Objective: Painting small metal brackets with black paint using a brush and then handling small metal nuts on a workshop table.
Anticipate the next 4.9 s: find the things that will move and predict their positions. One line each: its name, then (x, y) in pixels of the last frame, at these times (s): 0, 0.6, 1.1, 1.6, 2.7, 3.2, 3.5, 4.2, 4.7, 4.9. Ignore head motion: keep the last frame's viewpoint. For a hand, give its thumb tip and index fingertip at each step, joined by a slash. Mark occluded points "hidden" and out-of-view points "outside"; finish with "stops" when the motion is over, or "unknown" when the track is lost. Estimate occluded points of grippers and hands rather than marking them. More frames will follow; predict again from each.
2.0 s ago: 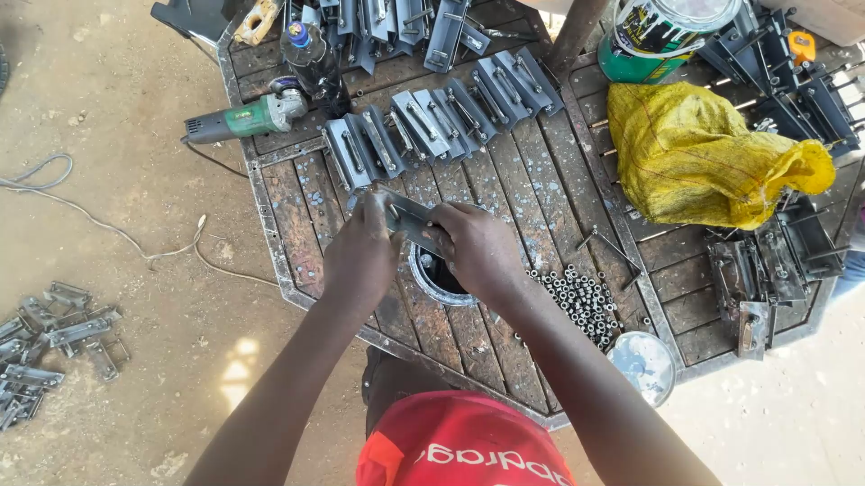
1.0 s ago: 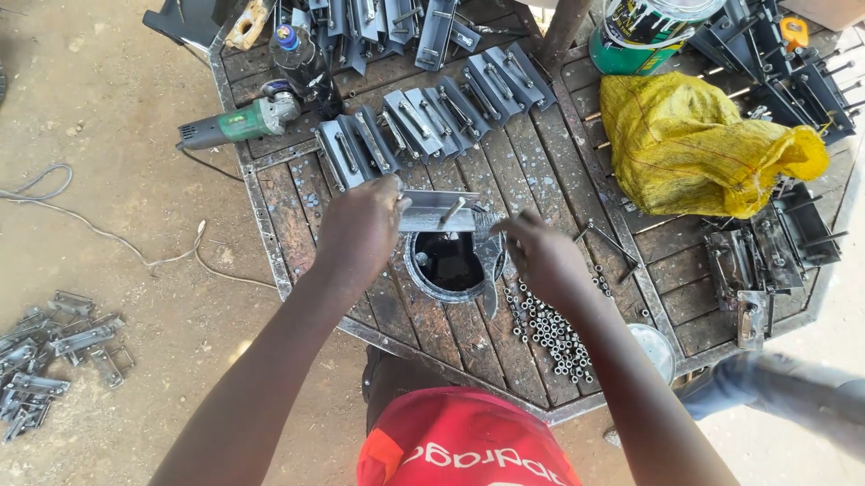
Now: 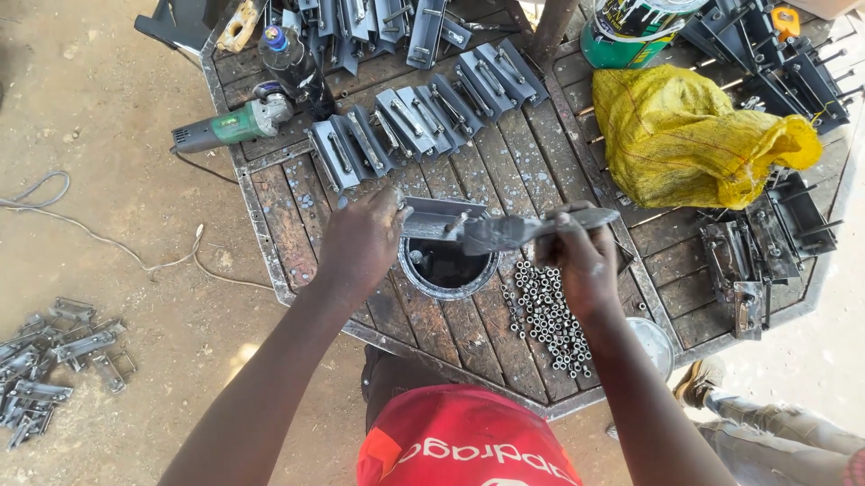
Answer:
grey painted metal angle bracket: (441, 220) (444, 223) (445, 227) (451, 225) (463, 229) (453, 229) (421, 271) (428, 287) (445, 298) (452, 304)
paint brush: (534, 228) (534, 253) (561, 267) (579, 299) (568, 344) (600, 369) (578, 403) (551, 364) (480, 315) (477, 331)
left hand: (400, 214)/(392, 220) (403, 215)/(397, 211) (405, 215)/(400, 216) (396, 209)/(400, 205) (419, 214)/(421, 218) (404, 222)/(407, 231) (405, 262)/(400, 265) (421, 278)/(417, 284) (441, 293)/(436, 291) (451, 314)/(446, 295)
right hand: (560, 219)/(550, 218) (550, 244)/(544, 248) (564, 261)/(551, 276) (566, 259)/(558, 258) (560, 248)/(548, 242) (613, 235)/(587, 241) (571, 253)/(549, 249) (503, 276)/(497, 267) (469, 254)/(459, 240) (472, 258)/(459, 245)

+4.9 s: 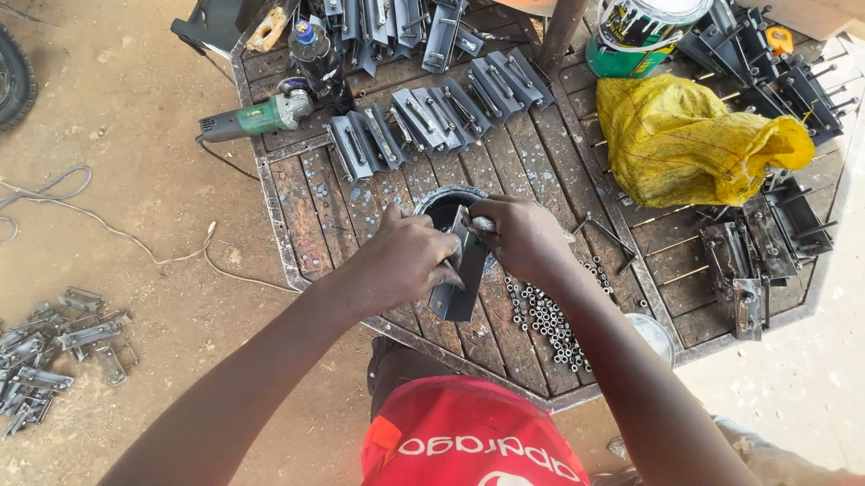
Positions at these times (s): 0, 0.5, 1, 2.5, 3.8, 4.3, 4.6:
grey painted metal angle bracket: (459, 270) (457, 250) (448, 252) (443, 256) (464, 256) (459, 235) (444, 223)
paint brush: (489, 225) (529, 234) (535, 225) (536, 215) (538, 181) (521, 191) (545, 173)
left hand: (459, 276)/(455, 260) (435, 262)/(462, 193) (444, 237)/(419, 251) (387, 239)/(435, 281) (427, 227)/(450, 279) (424, 214)/(456, 259) (399, 204)/(441, 248)
right hand: (480, 229)/(468, 218) (469, 235)/(466, 234) (466, 241)/(464, 237) (563, 231)/(556, 211) (589, 177)/(577, 170) (533, 187)/(527, 186) (566, 170)/(558, 170)

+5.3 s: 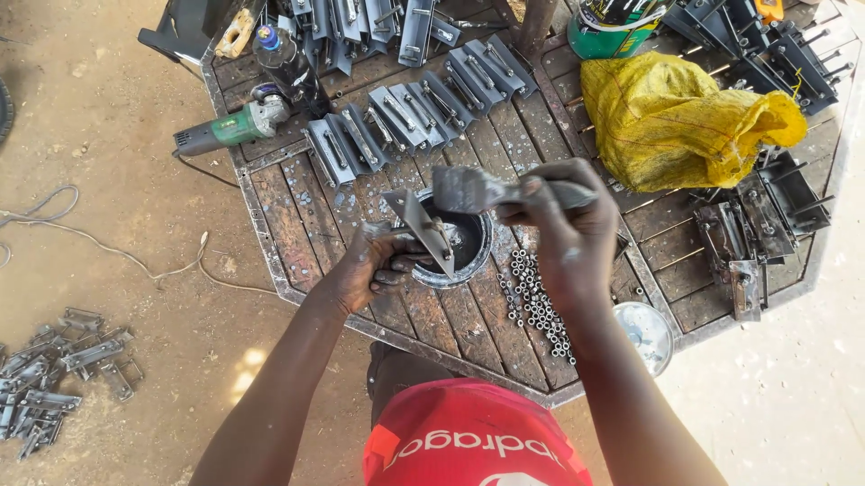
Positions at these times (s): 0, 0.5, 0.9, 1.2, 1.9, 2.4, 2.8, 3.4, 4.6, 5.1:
grey painted metal angle bracket: (422, 231) (407, 215) (391, 216) (424, 249) (450, 252) (445, 265) (455, 234) (482, 230) (487, 252) (488, 276)
paint brush: (508, 192) (525, 212) (553, 237) (529, 232) (562, 258) (570, 261) (578, 263) (590, 266) (574, 236) (588, 252)
square metal U-bolt: (612, 220) (612, 220) (612, 220) (612, 220) (612, 220) (595, 218) (598, 193) (553, 196) (485, 250) (485, 269)
left hand: (382, 218)/(425, 251) (340, 208)/(412, 236) (341, 208)/(388, 232) (398, 239)/(413, 259) (403, 238)/(450, 270) (434, 298)/(405, 253) (440, 281)/(419, 220) (461, 280)/(450, 210) (465, 310)/(452, 227) (457, 321)/(430, 237)
right hand: (530, 182)/(526, 182) (574, 202)/(565, 204) (582, 223)/(576, 229) (550, 205)/(547, 214) (537, 250)/(529, 239) (604, 243)/(612, 229) (600, 226)/(603, 219) (556, 225)/(537, 207) (547, 214)/(526, 178) (638, 176)/(603, 209)

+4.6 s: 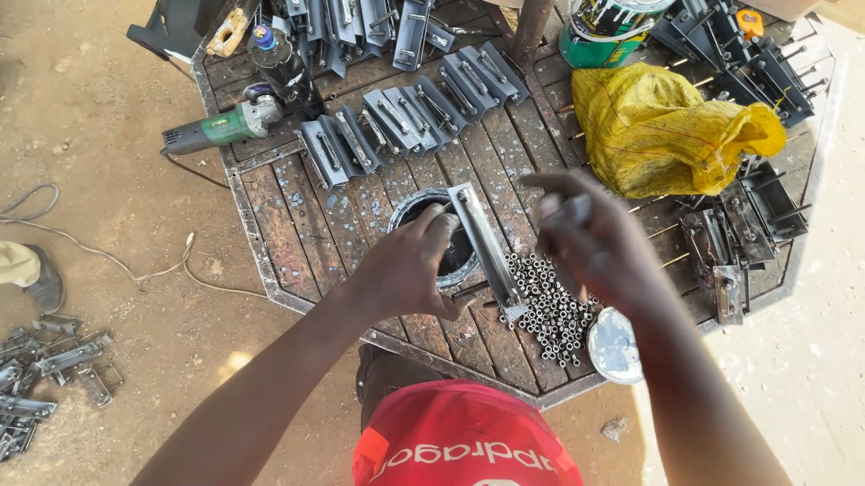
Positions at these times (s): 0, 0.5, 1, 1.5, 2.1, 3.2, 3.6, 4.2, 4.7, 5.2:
grey painted metal angle bracket: (487, 252) (487, 276) (467, 250) (476, 254) (496, 281) (399, 257) (272, 304) (166, 261) (163, 399) (220, 383)
paint brush: (574, 236) (589, 252) (542, 232) (560, 218) (561, 216) (583, 270) (474, 233) (327, 273) (276, 367) (315, 346)
square metal U-bolt: (488, 248) (487, 269) (466, 241) (478, 249) (498, 279) hidden hidden hidden (291, 337) (291, 337)
left hand: (464, 309)/(451, 227) (456, 320)/(429, 237) (446, 298)/(411, 226) (453, 316)/(428, 232) (480, 352)/(460, 245) (385, 275)/(380, 287) (252, 318)/(284, 333) (153, 275)/(176, 294) (142, 423)/(192, 421) (215, 399)/(229, 395)
right hand: (548, 214)/(528, 178) (639, 177)/(603, 209) (582, 216)/(562, 231) (577, 248)/(562, 217) (579, 214)/(563, 213) (553, 232)/(545, 232) (455, 237)/(455, 226) (301, 274)/(302, 267) (239, 365)/(243, 374) (306, 354)/(315, 350)

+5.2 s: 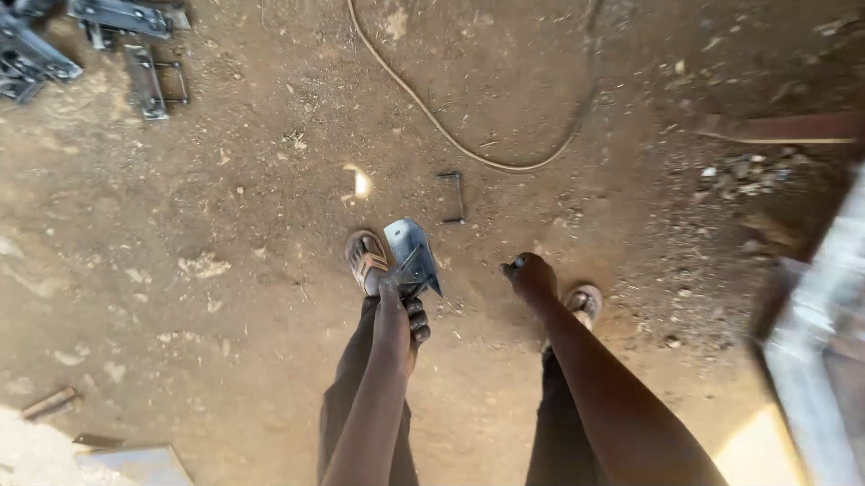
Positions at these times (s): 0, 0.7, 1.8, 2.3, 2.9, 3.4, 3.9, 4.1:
grey painted metal angle bracket: (412, 257) (423, 177) outside outside outside outside outside outside
paint brush: (522, 265) (506, 200) hidden hidden hidden hidden outside outside
square metal U-bolt: (459, 197) (499, 192) hidden hidden hidden hidden outside outside
left hand: (390, 275)/(415, 293) (391, 180)/(398, 212) unknown
right hand: (505, 265)/(513, 265) (496, 201)/(501, 202) unknown

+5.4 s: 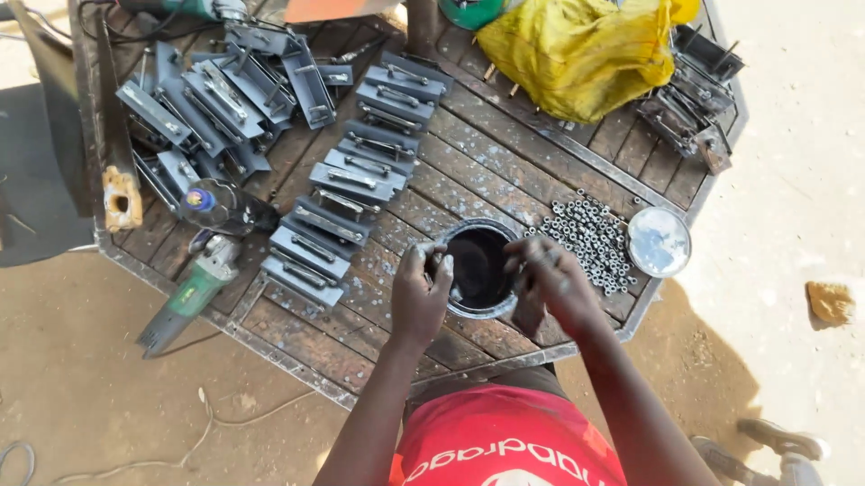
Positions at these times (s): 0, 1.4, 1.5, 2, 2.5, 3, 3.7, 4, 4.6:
paint brush: (531, 294) (689, 204) (674, 222) (552, 315) (469, 396) (461, 389) (460, 397) (460, 402) (454, 382)
unpainted metal angle bracket: (712, 150) (658, 213) (634, 225) (501, 313) (416, 367) (387, 377) (404, 367) (385, 368) (405, 364)
square metal U-bolt: hidden hidden hidden (644, 363) (433, 450) (396, 436) (362, 387) stops
left hand: (444, 260)/(442, 255) (661, 220)/(641, 217) (631, 234)/(605, 232) (511, 310)/(497, 290) (387, 367)/(387, 352) (385, 362)/(389, 370) (394, 376)/(396, 369) (377, 377)/(381, 366) (389, 376)/(400, 366)
right hand: (529, 244)/(506, 248) (664, 199)/(659, 204) (655, 209)/(643, 218) (533, 326)/(533, 302) (424, 380)/(422, 378) (404, 369)/(398, 356) (410, 382)/(418, 375) (405, 396)/(408, 395) (393, 348)/(400, 330)

